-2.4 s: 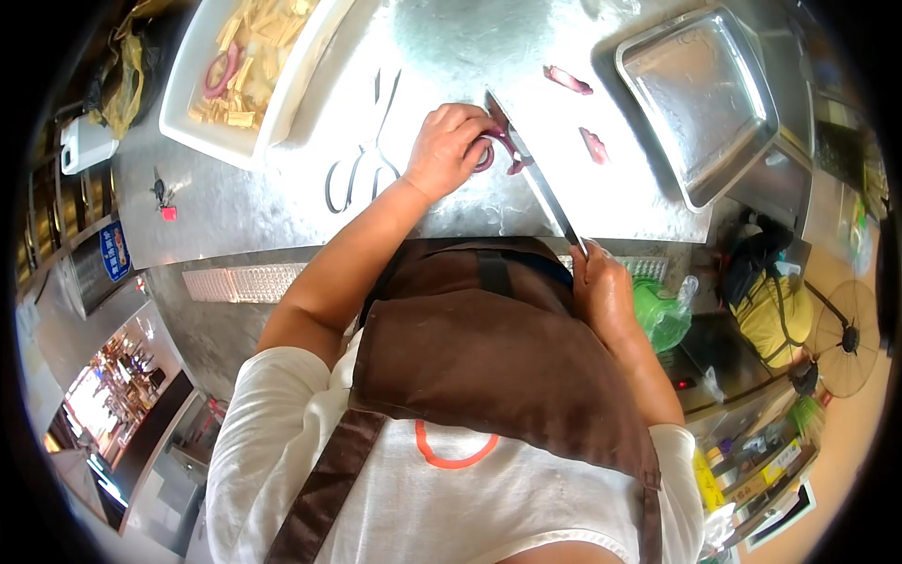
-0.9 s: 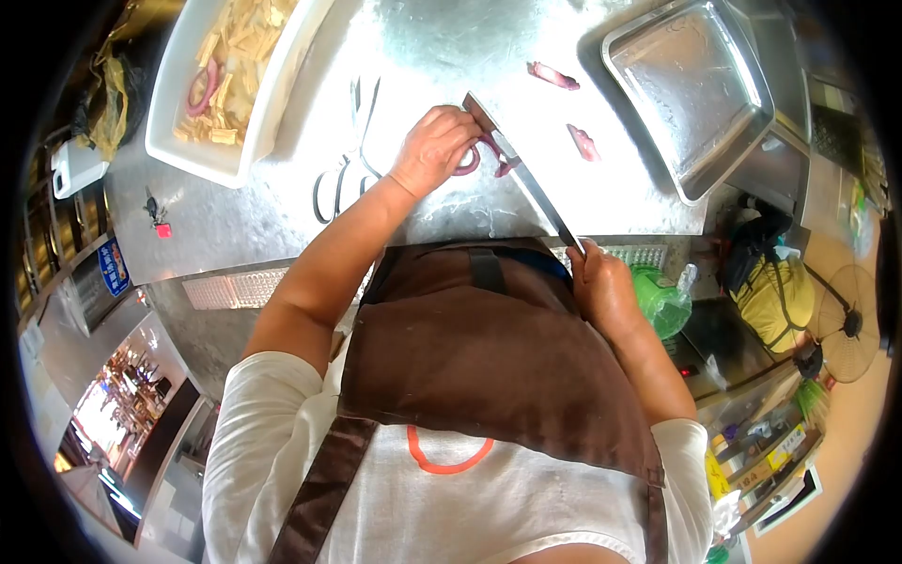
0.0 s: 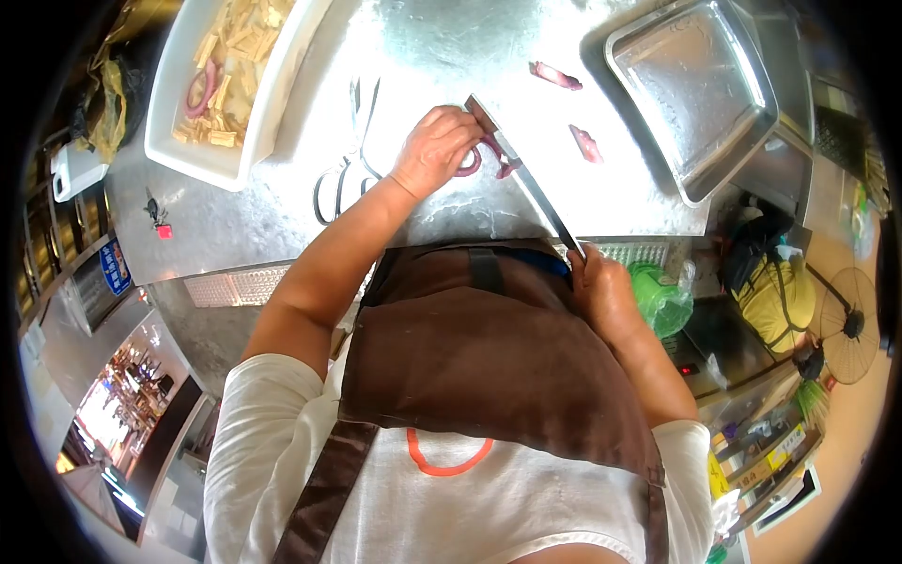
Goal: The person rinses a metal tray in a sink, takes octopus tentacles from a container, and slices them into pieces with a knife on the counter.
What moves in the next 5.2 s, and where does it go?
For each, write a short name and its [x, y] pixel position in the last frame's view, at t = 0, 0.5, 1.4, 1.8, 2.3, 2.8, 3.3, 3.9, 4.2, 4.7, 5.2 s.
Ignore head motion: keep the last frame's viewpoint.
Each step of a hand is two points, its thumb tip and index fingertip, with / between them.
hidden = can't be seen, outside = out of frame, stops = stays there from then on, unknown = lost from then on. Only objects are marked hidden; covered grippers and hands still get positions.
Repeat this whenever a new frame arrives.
cleaver with wooden handle: [526, 176] [523, 171] [601, 131] [583, 183] [604, 112] [586, 124] [585, 126] [595, 156] [544, 165] [550, 192] [544, 188]
tightly curled octopus tentacle: [473, 154] [473, 155] [463, 120] [447, 73] stops
C-shaped octopus tentacle: [202, 89] [202, 89] [202, 89] [202, 89] [202, 89] [204, 84] [158, 81] [486, 130] [491, 138] [502, 150] [502, 155]
thin octopus slice: hidden hidden [561, 111] [589, 88] stops
right hand: [570, 256]/[578, 252] [564, 243]/[572, 243] [621, 222]/[622, 213] [629, 257]/[633, 248] [630, 194]/[630, 201] [613, 208]/[614, 207] [613, 207]/[614, 206] [610, 226]/[611, 222] [583, 251]/[588, 241] [587, 271]/[593, 264] [588, 274]/[594, 268]

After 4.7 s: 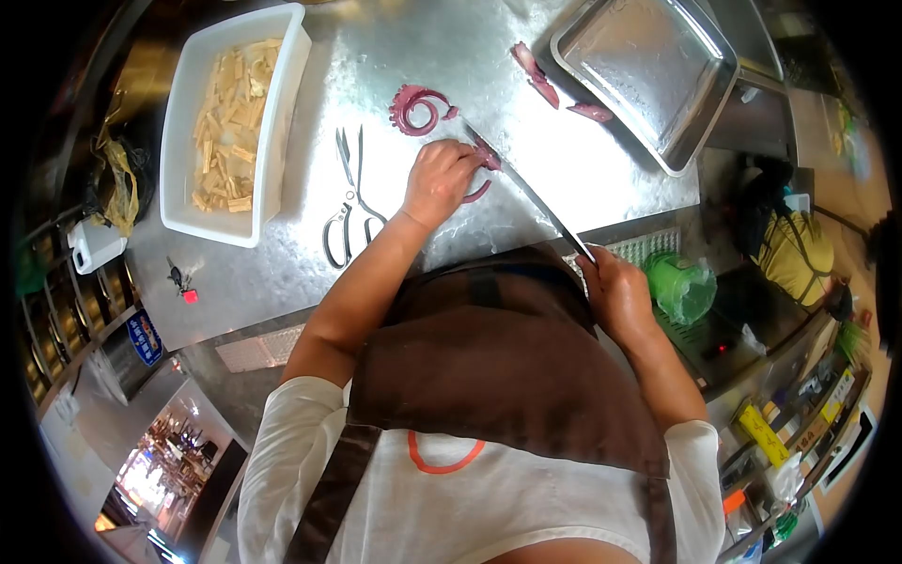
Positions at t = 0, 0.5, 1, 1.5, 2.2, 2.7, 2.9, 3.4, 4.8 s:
cleaver with wooden handle: [530, 195] [524, 192] [525, 194] [529, 194] [527, 198] [520, 195] [525, 197] [526, 193] [503, 171]
left hand: [473, 170]/[481, 160] [475, 171]/[479, 162] [475, 171]/[479, 161] [433, 178]/[429, 166] [462, 169]/[473, 160] stops
right hand: [581, 260]/[587, 252] [583, 262]/[589, 256] [587, 261]/[593, 256] [585, 260]/[592, 257] [589, 259]/[594, 250] [589, 258]/[594, 254] [588, 259]/[595, 258] [593, 259]/[599, 256] [567, 223]/[576, 225]

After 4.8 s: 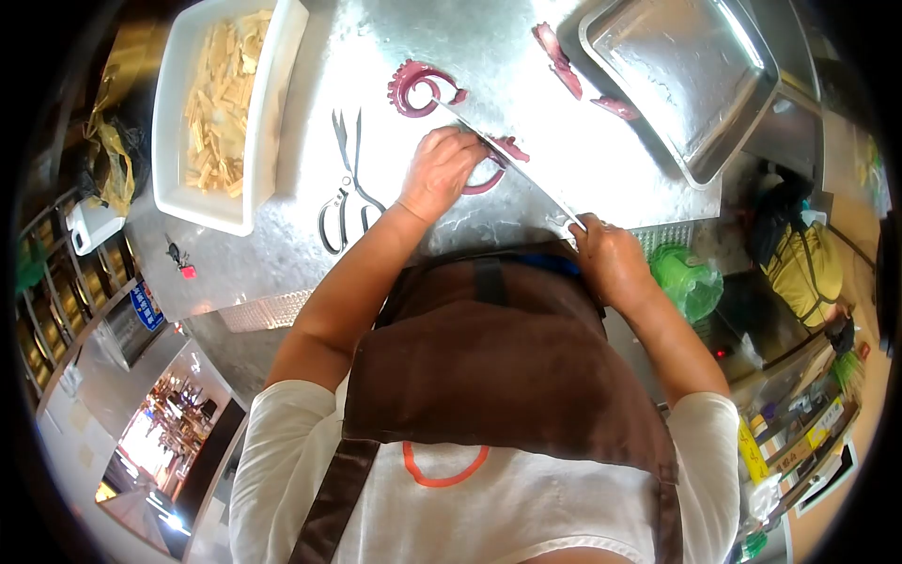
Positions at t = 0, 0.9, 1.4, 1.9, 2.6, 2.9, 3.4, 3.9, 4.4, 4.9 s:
cleaver with wooden handle: [513, 166] [509, 180] [521, 177] [526, 175] [532, 175] stops
C-shaped octopus tentacle: [485, 166] [478, 170] [473, 168] [474, 169] [466, 172] [463, 171] [464, 172] [460, 168] [459, 168] [474, 164]
pointed octopus slice: [513, 148] [546, 143] stops
left hand: [473, 159]/[485, 151] [467, 162]/[469, 155] [468, 165]/[470, 155] [466, 164]/[474, 157] [460, 164]/[465, 160] [463, 165]/[466, 160] [463, 163]/[465, 159] [460, 167]/[456, 153] [428, 178]/[405, 154] [461, 165]/[469, 153]
right hand: [576, 231]/[586, 233] [580, 248]/[587, 244] [598, 237]/[603, 230] [602, 230]/[609, 226] [605, 222]/[610, 217] [603, 223]/[608, 216] [603, 222]/[611, 215] [609, 221]/[613, 211] stops

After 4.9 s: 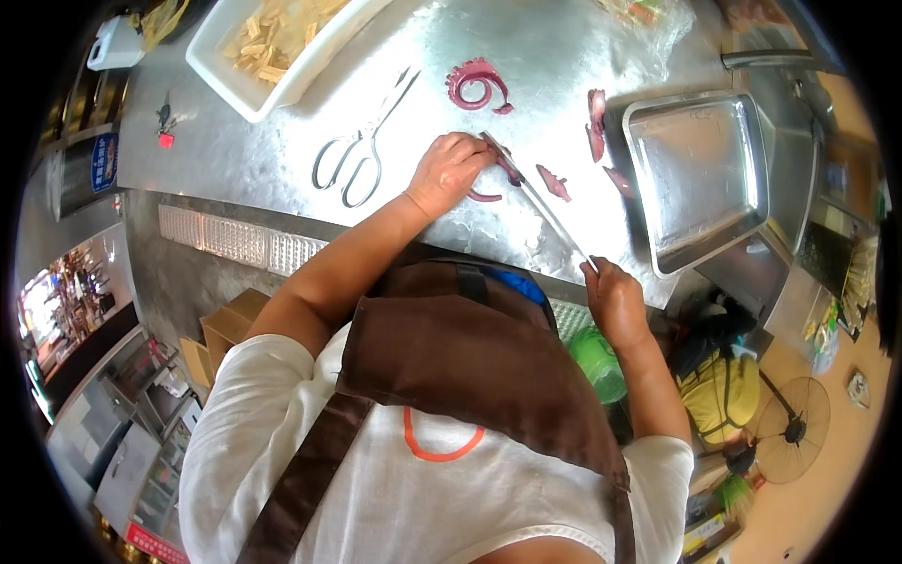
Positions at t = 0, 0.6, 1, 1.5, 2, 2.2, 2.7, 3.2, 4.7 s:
left hand: [479, 164]/[493, 158] [485, 164]/[497, 159] [484, 163]/[495, 158] [482, 162]/[493, 158] [467, 175]/[453, 139] [479, 168]/[475, 147] [483, 162]/[488, 152] unknown

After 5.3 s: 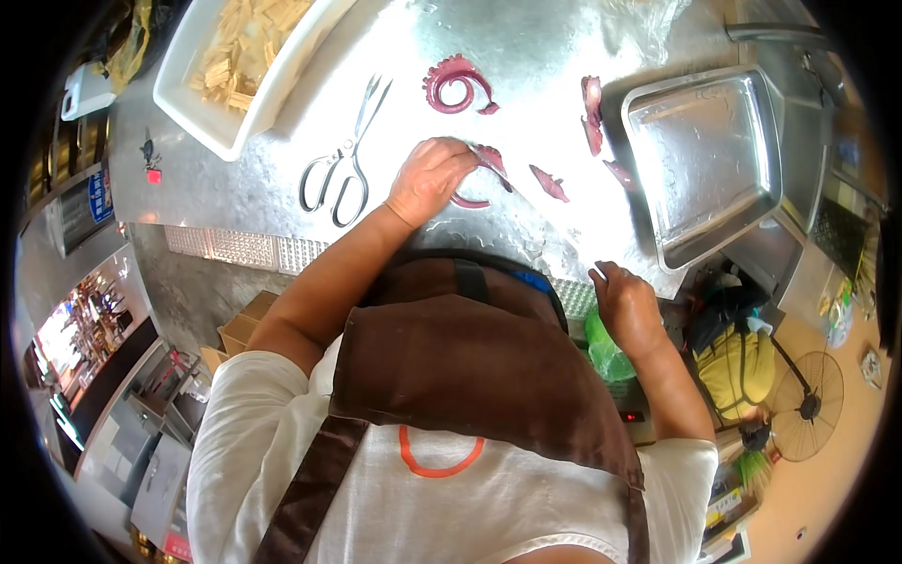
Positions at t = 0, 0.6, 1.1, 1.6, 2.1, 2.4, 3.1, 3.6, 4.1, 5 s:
cleaver with wooden handle: [533, 207] [522, 190] [570, 198] [532, 76] [519, 63] [519, 63] [502, 54] [460, 183] [453, 198] [525, 119]
C-shaped octopus tentacle: [475, 175] [472, 177] [472, 176] [463, 172] [447, 177] [450, 200] [444, 189] [450, 190] [449, 188] [431, 190]
jagged octopus slice: hidden [495, 157] [572, 169] [546, 166] stops
left hand: [463, 169]/[475, 160] [470, 171]/[474, 162] [473, 171]/[476, 151] [468, 181]/[458, 164] [454, 171]/[457, 161] [462, 195]/[464, 190] [440, 180]/[437, 157] [446, 181]/[449, 176] [444, 183]/[444, 178] [439, 189]/[430, 149]
right hand: [594, 276]/[600, 271] [584, 260]/[590, 258] [611, 281]/[616, 273] [574, 169]/[596, 134] [490, 190]/[490, 154] [480, 206]/[477, 190] [582, 149]/[593, 129] [531, 288]/[547, 279] [524, 290]/[539, 282] [569, 252]/[584, 249]

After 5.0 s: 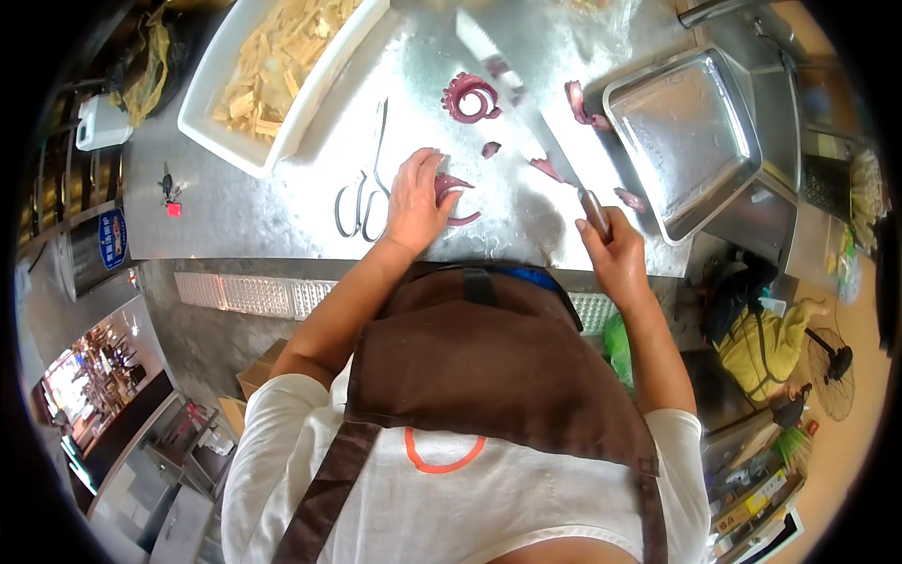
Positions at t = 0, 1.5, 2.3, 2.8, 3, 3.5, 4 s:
cleaver with wooden handle: [526, 110] [475, 64] [474, 62] [498, 32] [486, 31] [481, 40] [481, 40]
tightly curled octopus tentacle: [469, 97] [485, 113] stops
C-shaped octopus tentacle: [450, 195] [448, 197] [448, 197] [448, 197] [448, 197] [448, 197] [481, 204]
small dark octopus scrap: hidden [508, 110] [508, 110] [498, 55] [475, 92] hidden hidden
left hand: [457, 192]/[446, 155] [485, 96]/[483, 90] [490, 101]/[486, 92] [501, 73]/[504, 67] [470, 80]/[477, 82] [443, 193]/[442, 186] [461, 193]/[475, 192]
right hand: [580, 224]/[593, 223] [529, 147]/[549, 149] [535, 133]/[556, 135] [562, 97]/[582, 91] [555, 96]/[575, 86] [500, 157]/[500, 133] [480, 185]/[483, 172]

